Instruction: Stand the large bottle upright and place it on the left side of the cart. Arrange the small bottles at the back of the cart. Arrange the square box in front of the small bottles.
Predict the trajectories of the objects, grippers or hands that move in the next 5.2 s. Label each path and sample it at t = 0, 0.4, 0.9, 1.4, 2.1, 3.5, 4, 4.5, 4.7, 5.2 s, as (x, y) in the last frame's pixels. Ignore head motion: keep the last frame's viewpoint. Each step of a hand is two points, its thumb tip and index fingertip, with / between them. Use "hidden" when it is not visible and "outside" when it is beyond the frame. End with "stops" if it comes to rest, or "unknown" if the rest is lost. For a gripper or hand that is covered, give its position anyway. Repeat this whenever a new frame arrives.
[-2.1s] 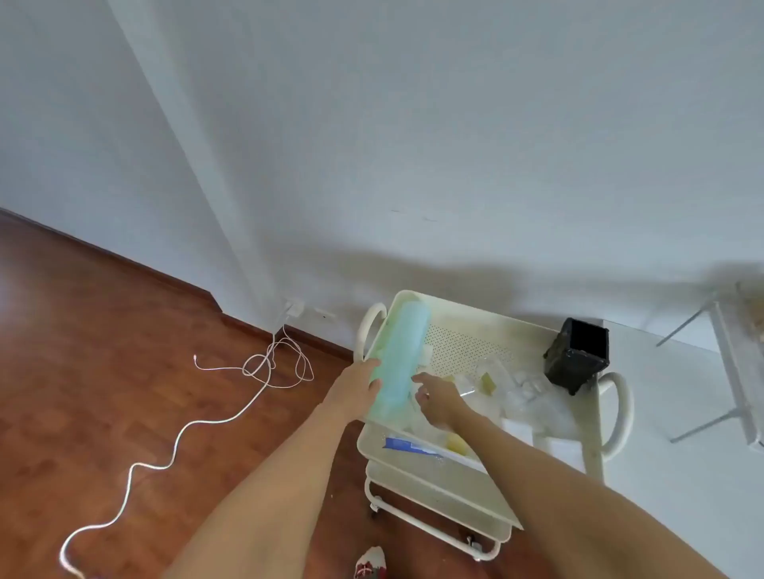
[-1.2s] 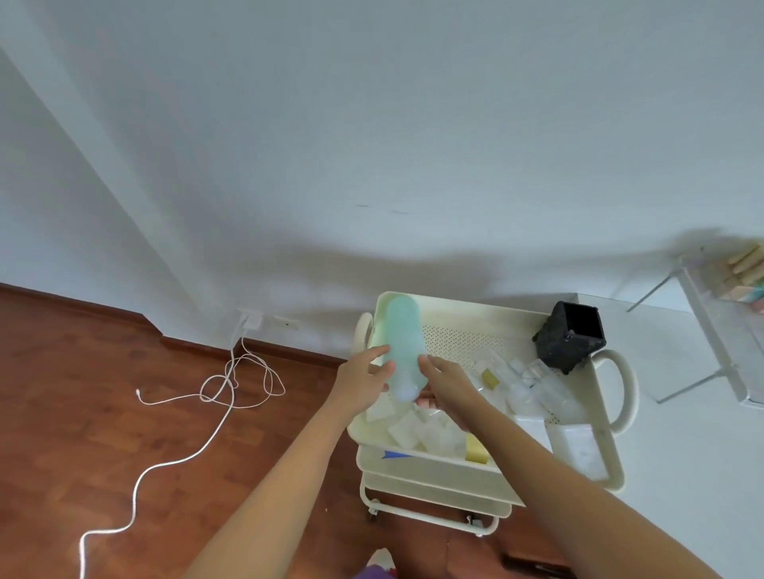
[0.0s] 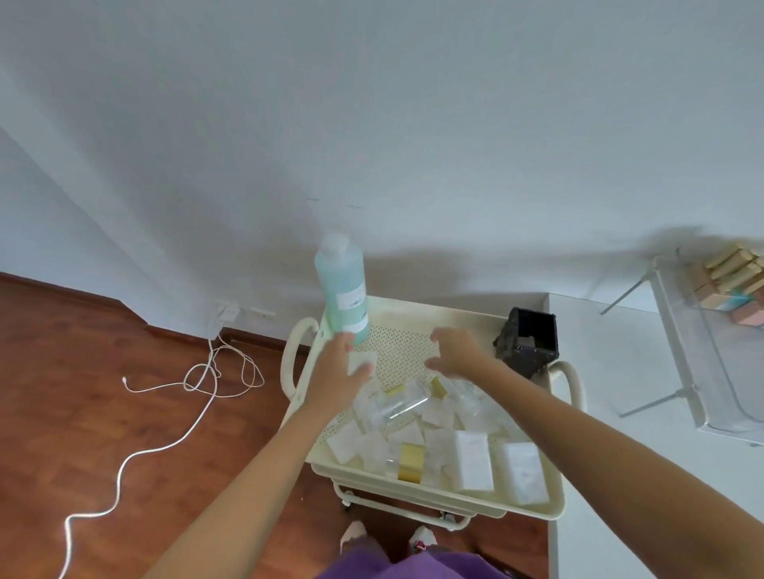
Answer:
small clear bottle: (398, 402) (398, 404) (387, 339) (384, 326) (382, 312) stops
small clear bottle with gold band: (442, 386) (442, 386) (440, 353) (413, 321) stops
small clear bottle with gold band: (409, 462) (409, 462) (409, 462) (409, 462) (409, 462) (448, 308) (465, 299) (491, 286) stops
small clear bottle: (501, 404) (501, 404) hidden hidden (497, 375) (473, 304) (485, 298) (516, 293) stops
white square box: (472, 461) (472, 461) (472, 461) (472, 461) (472, 461) (472, 461) (472, 461) (474, 462) (466, 450) (404, 352)
white square box: (524, 472) (524, 472) (524, 472) (524, 472) (524, 472) (524, 472) (524, 472) (514, 459) (519, 460) (452, 362)
left hand: (370, 363)/(354, 337) (382, 431)/(377, 395) (392, 346)/(387, 321) (383, 311)/(391, 303) (391, 454)/(392, 428) (446, 323)/(452, 302) (449, 358)/(470, 321) (448, 439)/(493, 432) (445, 447)/(477, 420) (396, 367)/(401, 332)
right hand: (426, 361)/(435, 342) (447, 417)/(457, 364) (440, 354)/(449, 332) (411, 327)/(419, 305) (499, 400)/(510, 386) (481, 329)/(479, 321) (493, 349)/(495, 335) (505, 464)/(520, 446) (510, 450)/(533, 434) (454, 381)/(462, 340)

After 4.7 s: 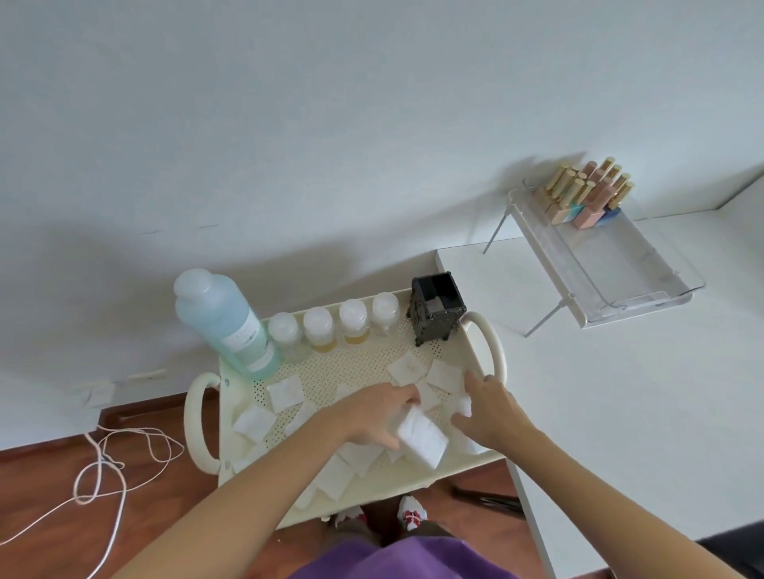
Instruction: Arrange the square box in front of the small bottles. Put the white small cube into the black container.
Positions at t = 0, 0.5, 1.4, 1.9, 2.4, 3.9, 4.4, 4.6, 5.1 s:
white square box: (419, 436) (322, 368) (350, 345) (325, 357) stops
white square box: (466, 420) (375, 357) (391, 349) (357, 349) stops
white cotton pad: (407, 369) hidden hidden hidden (412, 359) (434, 294) hidden hidden hidden
white cotton pad: (445, 376) (445, 376) (445, 376) (447, 357) (449, 339) (465, 278) hidden hidden hidden
white cotton pad: (426, 396) (426, 396) (426, 396) (426, 396) (426, 396) (426, 396) (425, 398) (423, 400) (442, 293)
white cotton pad: hidden (467, 409) (467, 409) (467, 409) (467, 409) (467, 409) (468, 379) (468, 367) (468, 337)
left hand: (399, 442)/(418, 400) (323, 386)/(314, 348) (373, 379)/(385, 346) (395, 366)/(406, 352) (406, 358)/(407, 360) (403, 353)/(411, 345) (419, 384)/(418, 375) (420, 384)/(419, 380) (430, 293)/(431, 290)
right hand: (455, 414)/(468, 388) (385, 374)/(377, 330) (438, 372)/(415, 346) (457, 387)/(445, 358) (457, 373)/(446, 358) (451, 293)/(439, 289) (471, 424)/(460, 399) (473, 418)/(461, 401) (478, 338)/(469, 341)

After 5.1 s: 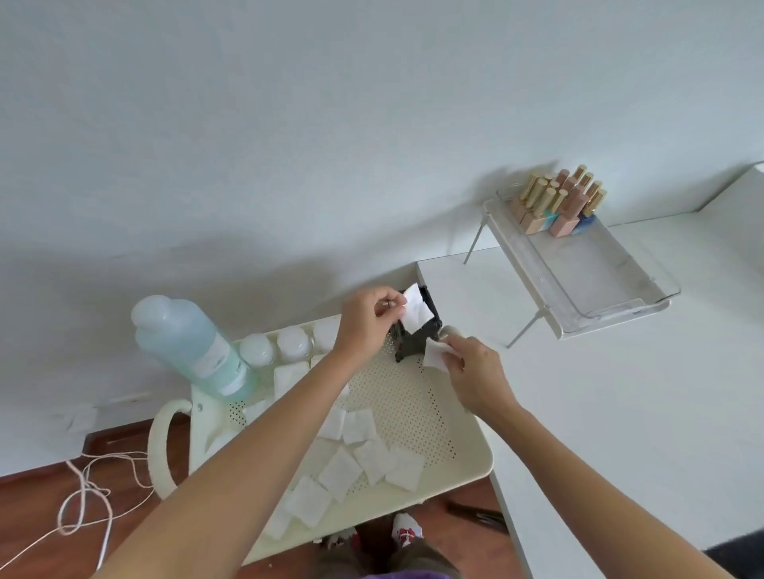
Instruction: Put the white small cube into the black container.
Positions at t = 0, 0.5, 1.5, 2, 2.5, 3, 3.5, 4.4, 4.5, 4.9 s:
white cotton pad: (438, 355) (438, 294) hidden hidden hidden hidden hidden hidden hidden hidden
white cotton pad: (332, 424) (332, 424) (325, 424) (321, 422) (376, 342) (411, 318) hidden hidden hidden hidden
white cotton pad: (359, 426) (359, 426) (348, 425) (349, 411) (419, 338) (426, 315) (411, 309) (415, 309) (415, 309) hidden
white cotton pad: (374, 460) (374, 460) (374, 460) (374, 460) (374, 460) (374, 460) (374, 460) (385, 409) (382, 372) (420, 305)
white cotton pad: (405, 468) (405, 468) (405, 468) (405, 468) (405, 468) (405, 468) (405, 468) (426, 421) (433, 394) (452, 309)
left hand: (402, 309)/(403, 306) (404, 302)/(412, 301) (323, 427)/(330, 419) (325, 427)/(327, 418) (375, 341)/(369, 340) (388, 329)/(398, 323) (372, 366)/(375, 357) (378, 412)/(371, 405) (380, 383)/(364, 375) (407, 304)/(415, 299)
right hand: (452, 354)/(443, 357) (444, 299)/(452, 293) (361, 414)/(358, 401) (370, 407)/(370, 407) (431, 336)/(426, 334) (440, 316)/(435, 305) (413, 312)/(407, 304) (426, 425)/(432, 407) (434, 401)/(446, 390) (472, 309)/(463, 303)

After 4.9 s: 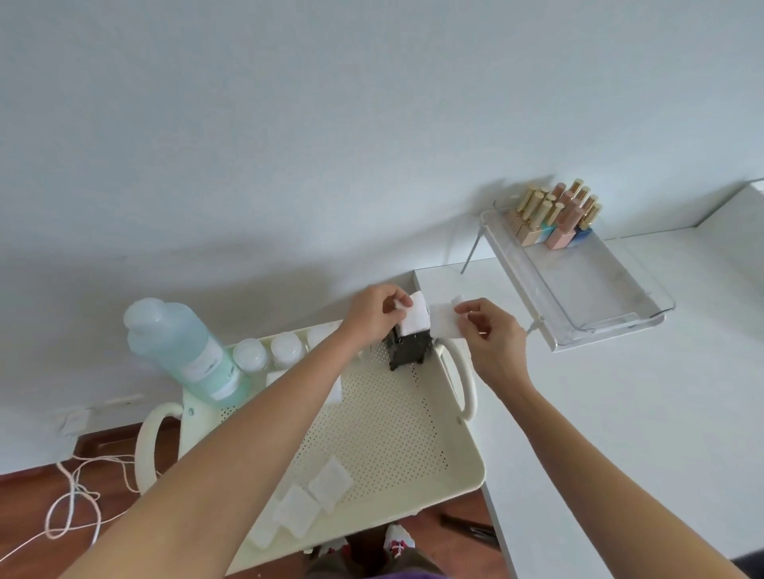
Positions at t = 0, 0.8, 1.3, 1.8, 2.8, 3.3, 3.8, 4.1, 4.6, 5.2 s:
white cotton pad: (445, 319) (410, 318) (412, 316) (412, 316) hidden hidden hidden hidden hidden hidden
white cotton pad: (250, 423) (250, 423) (250, 423) (254, 424) (412, 311) (403, 314) hidden hidden hidden hidden
white cotton pad: (331, 482) (331, 482) (331, 482) (319, 486) (449, 308) (413, 314) (408, 313) stops
white cotton pad: (216, 454) (216, 454) (216, 454) (216, 454) (216, 454) (216, 454) (216, 454) (216, 454) (243, 445) (314, 387)
white cotton pad: (268, 452) (268, 452) (268, 452) (268, 452) (268, 452) (268, 452) (268, 452) (268, 452) (285, 458) (377, 391)
left hand: (402, 313)/(410, 308) (401, 321)/(399, 310) (231, 416)/(234, 408) (254, 422)/(253, 412) (402, 314)/(406, 302) (393, 312)/(395, 299) (386, 324)/(385, 314) (244, 424)/(250, 407) (227, 446)/(237, 427) (316, 394)/(304, 371)
right hand: (466, 319)/(457, 313) (418, 312)/(413, 304) (335, 458)/(331, 440) (330, 474)/(333, 467) (469, 309)/(467, 301) (421, 309)/(417, 305) (413, 309)/(407, 297) (324, 420)/(317, 420) (309, 465)/(303, 458) (380, 392)/(378, 388)

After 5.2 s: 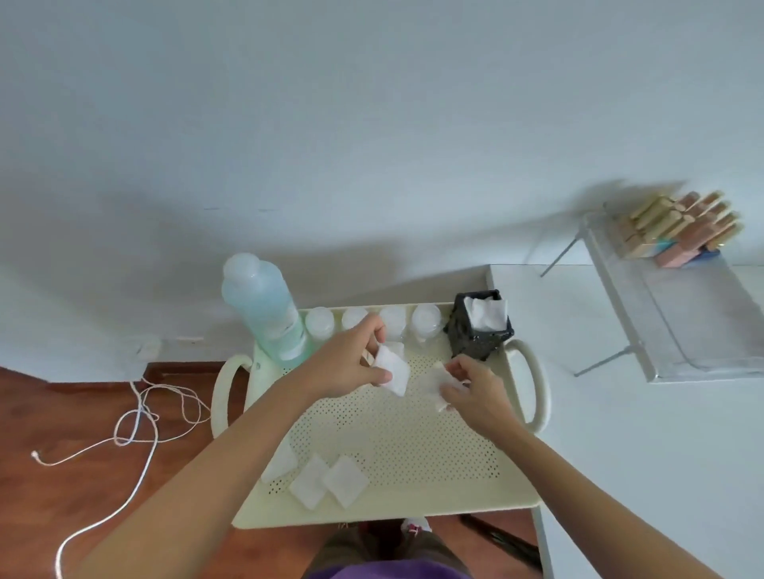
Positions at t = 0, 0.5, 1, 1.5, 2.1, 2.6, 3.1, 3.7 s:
white cotton pad: (392, 370) (486, 316) hidden hidden hidden hidden hidden hidden
white cotton pad: (444, 384) (528, 317) (486, 312) (489, 310) (489, 310) (489, 310) hidden hidden
white cotton pad: (345, 481) (345, 481) (345, 481) (345, 481) (348, 477) (394, 444) (485, 334) (504, 310)
white cotton pad: (312, 482) (312, 482) (312, 482) (312, 482) (312, 482) (324, 477) (377, 426) (492, 314)
white cotton pad: (281, 461) hidden hidden hidden hidden (317, 487) (383, 436) (503, 317)
left hand: (387, 377)/(379, 351) (474, 301)/(496, 306) (477, 313)/(478, 299) (413, 313)/(413, 309) (268, 447)/(288, 415) (329, 478)/(325, 451) (384, 431)/(369, 410) (483, 311)/(493, 302)
right hand: (447, 386)/(445, 382) (548, 316)/(541, 312) (503, 314)/(493, 298) (460, 328)/(454, 323) (348, 472)/(343, 449) (395, 442)/(398, 428) (495, 337)/(499, 341) (523, 299)/(510, 296)

